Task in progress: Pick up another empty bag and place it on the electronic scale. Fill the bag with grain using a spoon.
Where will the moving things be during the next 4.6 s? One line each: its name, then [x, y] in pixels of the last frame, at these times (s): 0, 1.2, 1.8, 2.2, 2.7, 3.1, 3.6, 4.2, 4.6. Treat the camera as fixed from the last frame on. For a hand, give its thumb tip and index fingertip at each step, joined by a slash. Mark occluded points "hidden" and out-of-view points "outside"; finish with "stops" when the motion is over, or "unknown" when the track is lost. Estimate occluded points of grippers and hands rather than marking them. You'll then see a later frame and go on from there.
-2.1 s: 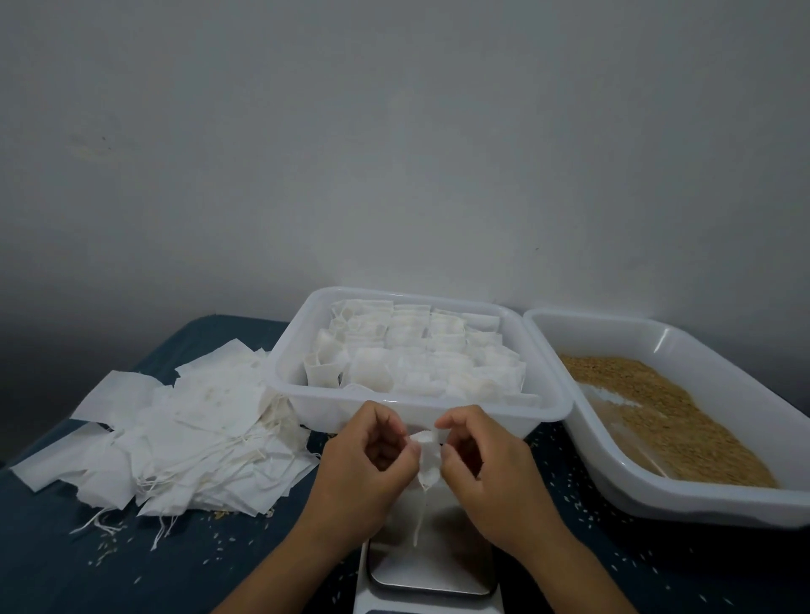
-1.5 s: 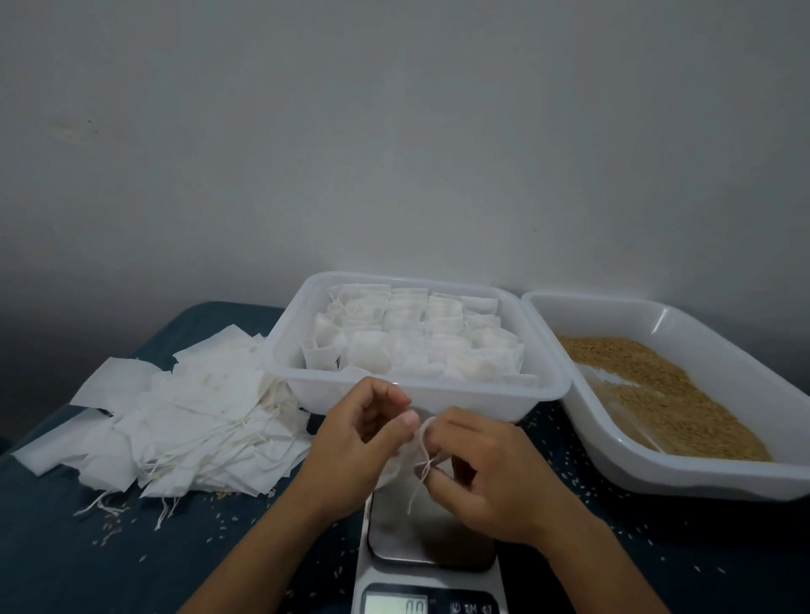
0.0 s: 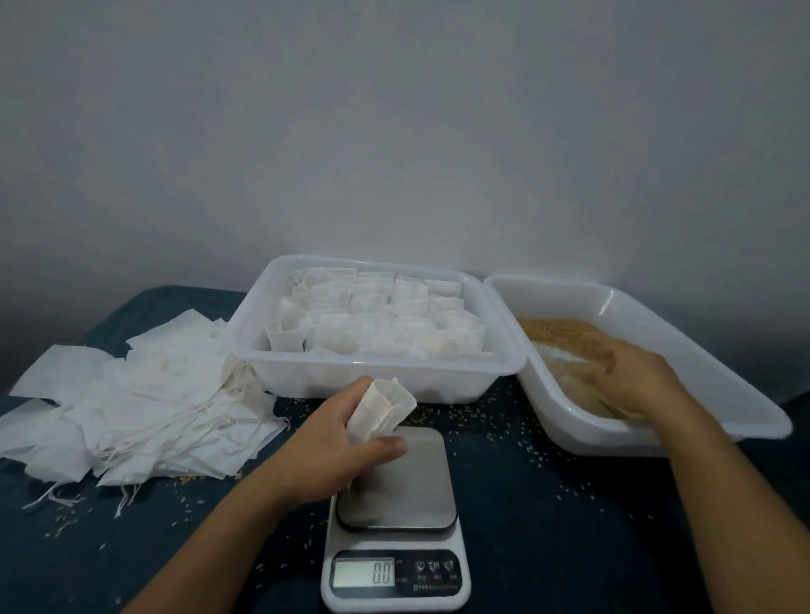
white drawstring filter bag: [376, 415] [382, 418] [379, 415] [373, 404] [349, 392] [356, 401] [359, 402] [358, 401] [352, 395]
clear plastic scoop: [576, 377] [602, 395] [574, 349] [536, 299] [424, 365] [420, 379] [415, 376] [417, 365] [415, 360]
left hand: [404, 440]/[395, 409] [408, 443]/[406, 408] [408, 441]/[400, 407] [398, 420]/[388, 394] [375, 399]/[362, 384] [379, 407]/[366, 396] [384, 409]/[371, 399] [386, 407]/[370, 400] [381, 396]/[368, 390]
right hand: [581, 372]/[595, 356] [643, 395]/[637, 388] [587, 354]/[592, 369] [559, 322]/[563, 322] [495, 387]/[480, 351] [488, 381]/[469, 356] [480, 368]/[460, 345] [479, 352]/[468, 334] [493, 363]/[471, 337]

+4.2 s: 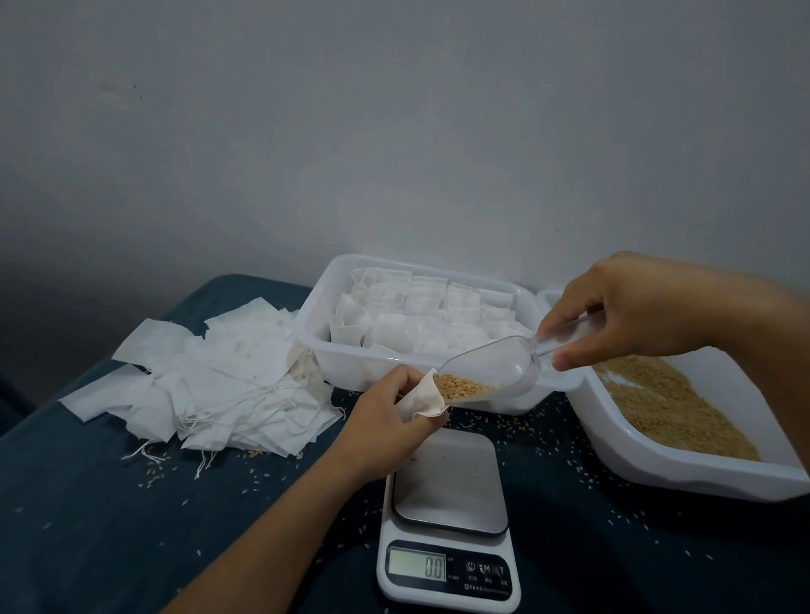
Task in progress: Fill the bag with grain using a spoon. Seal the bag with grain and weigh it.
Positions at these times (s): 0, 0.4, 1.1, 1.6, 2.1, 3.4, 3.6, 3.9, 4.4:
white drawstring filter bag: [419, 400] [413, 393] [414, 414] [441, 410] [438, 390] [557, 306] [585, 301] [613, 319] [617, 324]
clear plastic scoop: [489, 371] [489, 365] [446, 312] [464, 299] [525, 292] [633, 387] stops
left hand: [445, 408]/[431, 400] [441, 397]/[428, 390] [450, 404]/[458, 398] [462, 401]/[485, 392] [463, 420]/[461, 389] [556, 328]/[554, 316] [587, 318]/[586, 309] [619, 334]/[606, 325] [627, 331]/[616, 306]
right hand: [552, 364]/[540, 345] [569, 376]/[543, 349] [467, 391]/[471, 381] [469, 384]/[485, 387] [528, 340]/[535, 328] [595, 297]/[593, 304] [632, 300]/[620, 304] [638, 317]/[627, 318] [639, 327]/[628, 330]

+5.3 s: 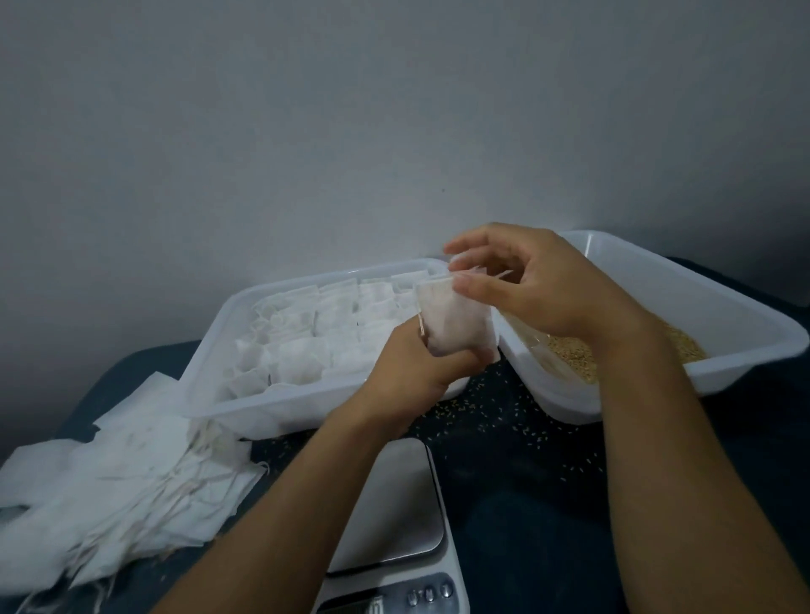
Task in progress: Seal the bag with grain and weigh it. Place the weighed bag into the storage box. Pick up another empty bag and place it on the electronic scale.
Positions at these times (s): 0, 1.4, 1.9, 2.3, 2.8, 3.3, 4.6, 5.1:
white drawstring filter bag: [456, 317] [380, 480] [380, 480] [380, 480] [369, 489] [234, 361] hidden hidden
left hand: [488, 355]/[479, 331] [312, 437]/[307, 426] [319, 448]/[318, 441] [319, 449]/[319, 448] [322, 450]/[321, 450] [322, 448]/[323, 442] [298, 486]/[283, 448] unknown
right hand: [456, 279]/[446, 251] [414, 401]/[410, 395] [426, 411]/[423, 415] [403, 402]/[395, 408] [359, 451]/[366, 443] [239, 315]/[221, 304] [155, 470]/[147, 446] [147, 450]/[123, 448]

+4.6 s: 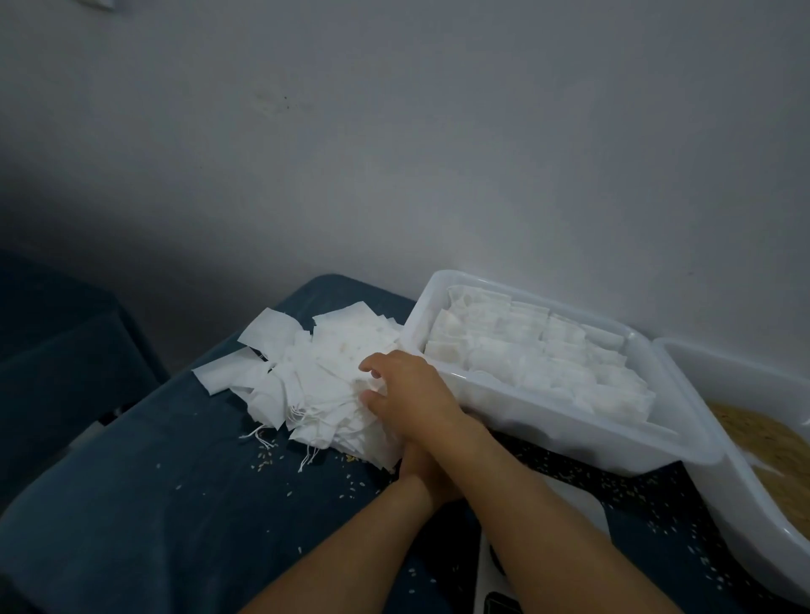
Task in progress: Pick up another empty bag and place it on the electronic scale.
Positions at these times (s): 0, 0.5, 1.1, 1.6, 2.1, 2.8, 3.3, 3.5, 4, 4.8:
white drawstring filter bag: hidden [358, 351] [555, 426] [586, 463] [579, 476] [561, 476] [563, 462] [570, 466] [549, 447] [504, 519]
right hand: [364, 385]/[360, 362] [389, 371]/[376, 360] [601, 439]/[586, 411] [596, 454]/[582, 436] [587, 452]/[575, 438] [581, 457]/[583, 432] [557, 466]/[564, 427] [573, 462]/[574, 426] [575, 471]/[582, 447] [531, 493]/[525, 499]

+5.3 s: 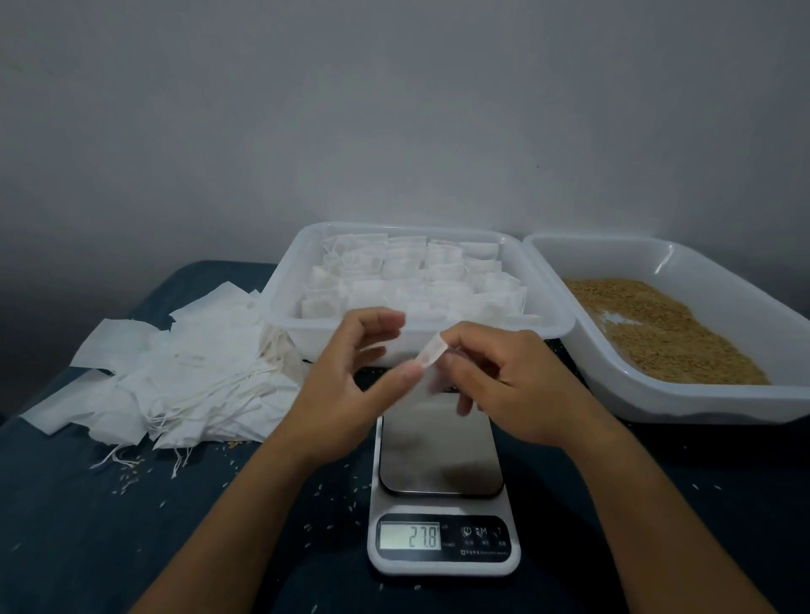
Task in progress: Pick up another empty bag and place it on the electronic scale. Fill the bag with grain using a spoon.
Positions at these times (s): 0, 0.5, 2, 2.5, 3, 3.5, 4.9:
clear plastic scoop: hidden hidden [608, 335] [630, 327] [621, 319] [622, 338] [476, 323]
white drawstring filter bag: [428, 361] [402, 399] [432, 373] [436, 373] [434, 374] [440, 378] [398, 351]
left hand: [419, 364]/[405, 321] [425, 435]/[452, 397] [475, 376]/[465, 375] [465, 394]/[454, 367] [464, 395]/[457, 366] [471, 399]/[468, 370] [424, 368]/[412, 347]
right hand: [444, 355]/[430, 365] [418, 411]/[415, 424] [618, 348]/[634, 368] [669, 321]/[691, 330] [651, 320]/[668, 323] [645, 328]/[655, 337] [568, 332]/[550, 309]

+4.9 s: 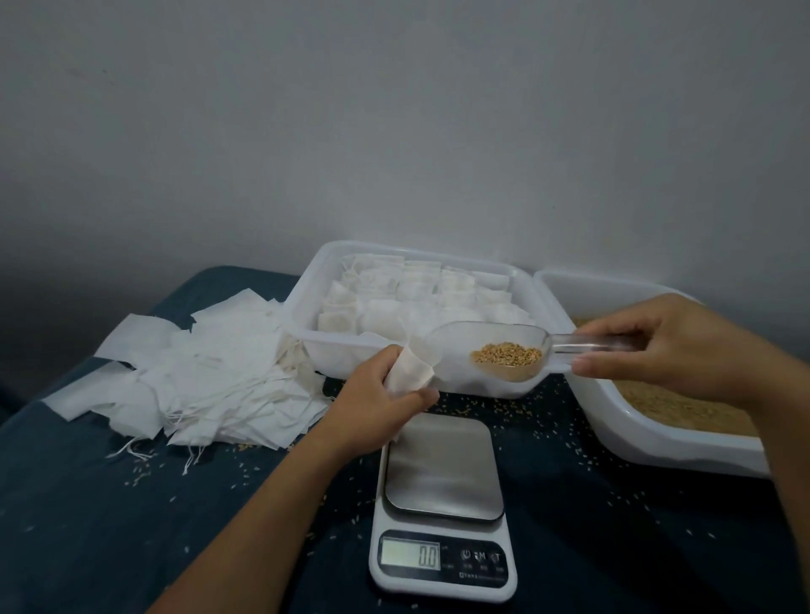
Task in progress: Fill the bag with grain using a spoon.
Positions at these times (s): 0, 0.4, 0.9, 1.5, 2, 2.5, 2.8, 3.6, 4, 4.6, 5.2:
clear plastic scoop: [491, 352] [490, 365] [475, 342] [670, 399] [635, 385] [615, 369] [616, 322] [499, 355] [488, 356] [478, 277] [441, 279]
white drawstring filter bag: [411, 371] [423, 388] [422, 382] [427, 382] [428, 386] [426, 386] [427, 385] [413, 376] [425, 387] [400, 368] [423, 409]
left hand: [435, 390]/[425, 369] [444, 408]/[430, 390] [446, 401]/[436, 387] [450, 402]/[443, 383] [451, 408]/[445, 388] [449, 408]/[442, 390] [450, 406]/[443, 385] [439, 390]/[428, 377] [445, 403]/[434, 388] [442, 379]/[437, 365] [457, 396]/[478, 396]
right hand: [578, 369]/[562, 345] [571, 363]/[554, 339] [542, 328]/[527, 305] [717, 405]/[755, 395] [649, 387]/[685, 402] [615, 378]/[645, 394] [635, 348]/[644, 367] [593, 374]/[569, 340] [559, 349]/[539, 318] [538, 337]/[564, 327] [445, 382]/[461, 372]

